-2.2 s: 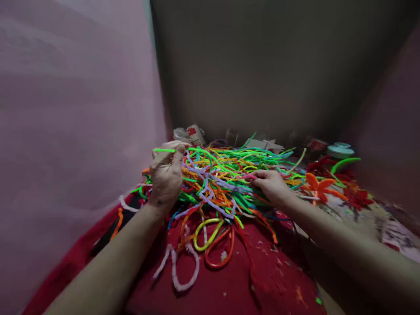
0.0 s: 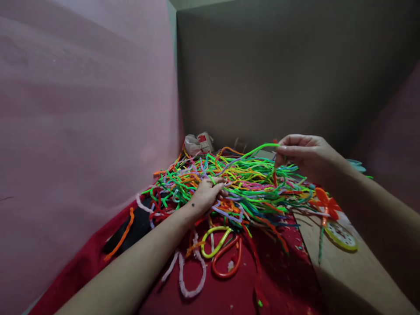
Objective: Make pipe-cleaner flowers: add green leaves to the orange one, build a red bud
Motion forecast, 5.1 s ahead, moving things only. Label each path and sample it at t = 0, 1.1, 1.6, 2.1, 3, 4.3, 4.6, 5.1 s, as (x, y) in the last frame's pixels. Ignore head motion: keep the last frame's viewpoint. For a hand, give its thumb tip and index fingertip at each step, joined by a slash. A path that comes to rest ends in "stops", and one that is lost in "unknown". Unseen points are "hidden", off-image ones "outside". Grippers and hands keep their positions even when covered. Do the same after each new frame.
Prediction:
lime green pipe cleaner: (226, 188) (219, 184) (211, 177) (231, 165) (287, 131) (298, 201) (294, 205) (298, 215)
lime green pipe cleaner: (266, 146) (230, 145) (272, 94) (300, 63) (296, 127) (309, 205) (301, 208) (302, 219)
orange pipe cleaner: hidden (230, 150) (266, 104) (286, 70) (291, 131) hidden hidden hidden
left hand: (225, 185)/(230, 182) (221, 184)/(226, 181) (214, 175)/(216, 175) unknown
right hand: (278, 149)/(282, 150) (229, 151)/(231, 151) (271, 96)/(269, 99) (287, 77)/(286, 71) (289, 136)/(291, 136) (305, 208)/(303, 214) (298, 217)/(293, 222) (301, 219)/(300, 227)

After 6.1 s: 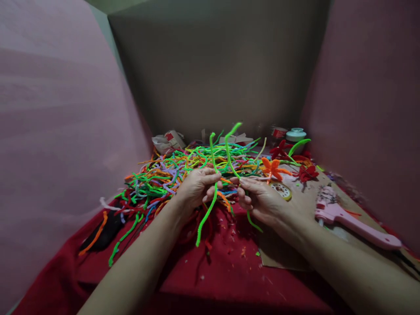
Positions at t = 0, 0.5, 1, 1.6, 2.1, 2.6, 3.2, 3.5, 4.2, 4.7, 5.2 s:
lime green pipe cleaner: (216, 184) (231, 185) (233, 188) (233, 190) (230, 193) (232, 197) (217, 178) (202, 164) (236, 182) (234, 188) (214, 185)
lime green pipe cleaner: (238, 179) (233, 185) (234, 188) (234, 191) (231, 195) (234, 197) (220, 178) (202, 164) (237, 182) (235, 188) (216, 186)
left hand: (224, 174)/(219, 178) (233, 191)/(234, 191) (232, 190)/(237, 186) (233, 192)/(233, 194) (233, 190)/(233, 193) (236, 198)/(234, 210) (223, 180)/(218, 187) (208, 163)/(207, 170) (238, 182)/(241, 178) (240, 190)/(234, 197) (206, 158)/(200, 163)
right hand: (238, 182)/(236, 183) (236, 189)/(234, 197) (236, 192)/(233, 199) (235, 190)/(233, 201) (228, 197)/(226, 203) (225, 203)/(233, 211) (249, 180)/(253, 181) (253, 173)/(248, 169) (234, 183)/(244, 193) (232, 202)/(238, 208) (222, 203)/(221, 211)

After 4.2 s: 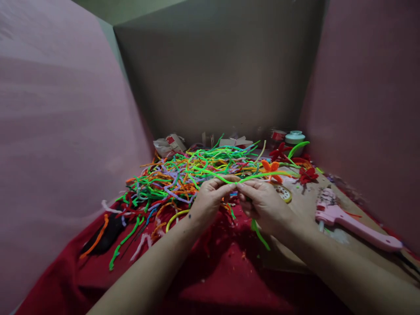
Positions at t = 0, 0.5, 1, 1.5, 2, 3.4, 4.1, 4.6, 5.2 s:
lime green pipe cleaner: (236, 184) (234, 190) (215, 187) (228, 186) (228, 189) (213, 183) (217, 186) (227, 191) (232, 189)
lime green pipe cleaner: (238, 184) (235, 190) (216, 188) (228, 186) (229, 190) (214, 184) (219, 188) (228, 192) (232, 190)
left hand: (238, 184)/(241, 180) (240, 192)/(235, 199) (206, 161)/(201, 166) (234, 178)/(227, 186) (232, 181)/(223, 191) (212, 169)/(202, 176) (224, 177)/(211, 185) (231, 181)/(220, 188) (235, 183)/(224, 192)
right hand: (235, 185)/(244, 195) (233, 204)/(239, 209) (223, 205)/(222, 213) (229, 191)/(235, 202) (224, 197)/(226, 206) (227, 197)/(227, 210) (223, 200)/(220, 209) (229, 198)/(229, 201) (233, 194)/(234, 196)

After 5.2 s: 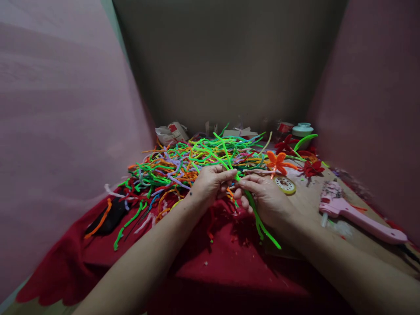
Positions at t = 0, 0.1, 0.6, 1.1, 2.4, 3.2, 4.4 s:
lime green pipe cleaner: (237, 177) (238, 177) (248, 177) (246, 182) (238, 184) (239, 184) (239, 207)
lime green pipe cleaner: (238, 178) (238, 177) (248, 177) (246, 182) (238, 184) (239, 184) (239, 207)
left hand: (241, 171)/(228, 180) (242, 172)/(229, 180) (241, 181)/(249, 178) (244, 187)/(249, 189) (243, 185)/(238, 184) (241, 185)/(237, 195) (245, 210)/(231, 224)
right hand: (238, 182)/(239, 185) (239, 181)/(240, 184) (245, 182)/(247, 187) (245, 190)/(251, 196) (238, 188)/(249, 198) (248, 193)/(247, 204) (249, 216)/(247, 229)

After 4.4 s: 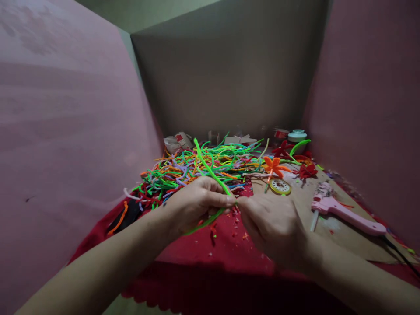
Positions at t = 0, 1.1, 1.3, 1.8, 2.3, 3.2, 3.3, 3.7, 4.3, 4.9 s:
lime green pipe cleaner: (234, 201) (237, 187) (238, 186) (236, 191) (237, 195) (239, 193) (237, 192) (231, 189) (232, 193) (234, 198)
lime green pipe cleaner: (234, 201) (237, 187) (238, 186) (236, 191) (237, 195) (239, 193) (237, 192) (231, 189) (232, 193) (234, 198)
left hand: (239, 202)/(228, 214) (239, 187)/(231, 194) (238, 189)/(236, 195) (235, 192)/(234, 195) (235, 197)/(232, 200) (239, 192)/(234, 197) (238, 191)/(233, 197) (231, 186)/(225, 191) (234, 190)/(228, 194) (232, 196)/(228, 200)
right hand: (242, 208)/(241, 219) (238, 191)/(241, 197) (239, 190)/(242, 197) (239, 194)/(236, 198) (240, 199)/(238, 203) (241, 197)/(239, 200) (240, 197)/(237, 201) (233, 199)/(231, 206) (232, 196)/(232, 204) (239, 199)/(233, 204)

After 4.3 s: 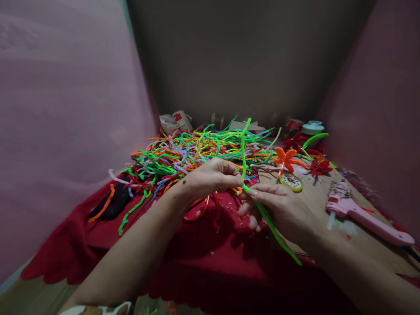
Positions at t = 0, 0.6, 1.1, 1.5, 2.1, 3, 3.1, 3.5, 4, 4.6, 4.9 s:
lime green pipe cleaner: (245, 186) (246, 192) (249, 190) (249, 190) (247, 188) (246, 188) (246, 184) (247, 186) (250, 196) (250, 189) (251, 186)
lime green pipe cleaner: (245, 186) (246, 192) (249, 190) (249, 190) (247, 188) (246, 188) (246, 184) (247, 186) (250, 196) (250, 189) (251, 186)
left hand: (247, 183)/(238, 188) (243, 190)/(238, 194) (250, 191)/(241, 194) (251, 191)/(243, 193) (246, 188)/(241, 192) (247, 188)/(242, 194) (245, 186)/(242, 192) (245, 185)/(243, 191) (246, 193)/(242, 197) (249, 191)/(244, 194) (249, 184)/(246, 190)
right hand: (245, 190)/(244, 200) (252, 194)/(244, 199) (255, 196)/(246, 199) (254, 192)/(255, 207) (249, 190)/(252, 202) (247, 192)/(250, 200) (247, 190)/(244, 196) (246, 189)/(254, 198) (256, 202)/(257, 213) (255, 184)/(252, 192) (256, 187)/(256, 200)

